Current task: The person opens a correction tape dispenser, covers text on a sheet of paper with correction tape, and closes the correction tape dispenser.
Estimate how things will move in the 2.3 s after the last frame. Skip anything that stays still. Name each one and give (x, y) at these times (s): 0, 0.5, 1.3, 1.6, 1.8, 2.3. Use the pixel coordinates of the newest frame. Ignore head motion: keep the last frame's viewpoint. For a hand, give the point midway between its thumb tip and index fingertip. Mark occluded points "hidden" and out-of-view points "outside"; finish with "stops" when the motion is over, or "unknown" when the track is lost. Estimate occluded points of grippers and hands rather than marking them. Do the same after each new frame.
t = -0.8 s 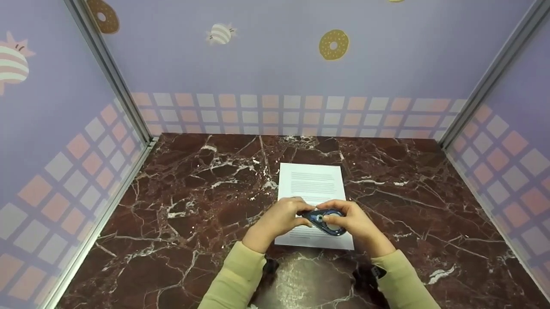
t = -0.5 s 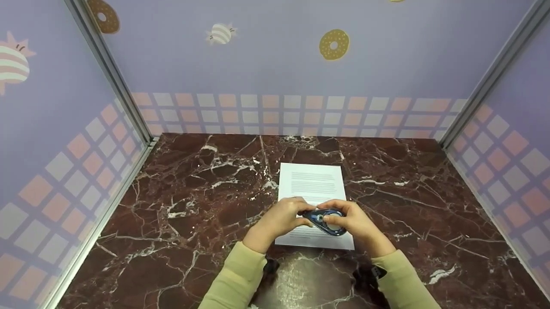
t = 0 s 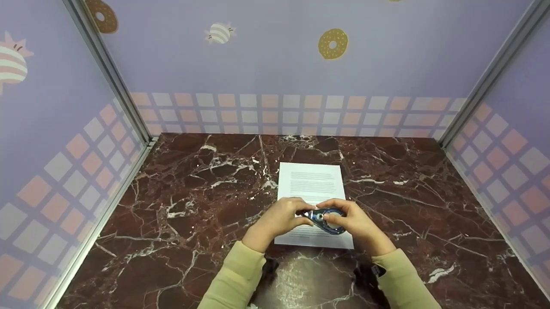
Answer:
blue correction tape dispenser: (326, 220) (323, 216) (322, 215) (333, 208) (342, 205) (364, 201)
left hand: (312, 214) (311, 211) (310, 208) (298, 200) (285, 192) (261, 179)
right hand: (318, 209) (313, 211) (316, 212) (326, 207) (334, 203) (357, 197)

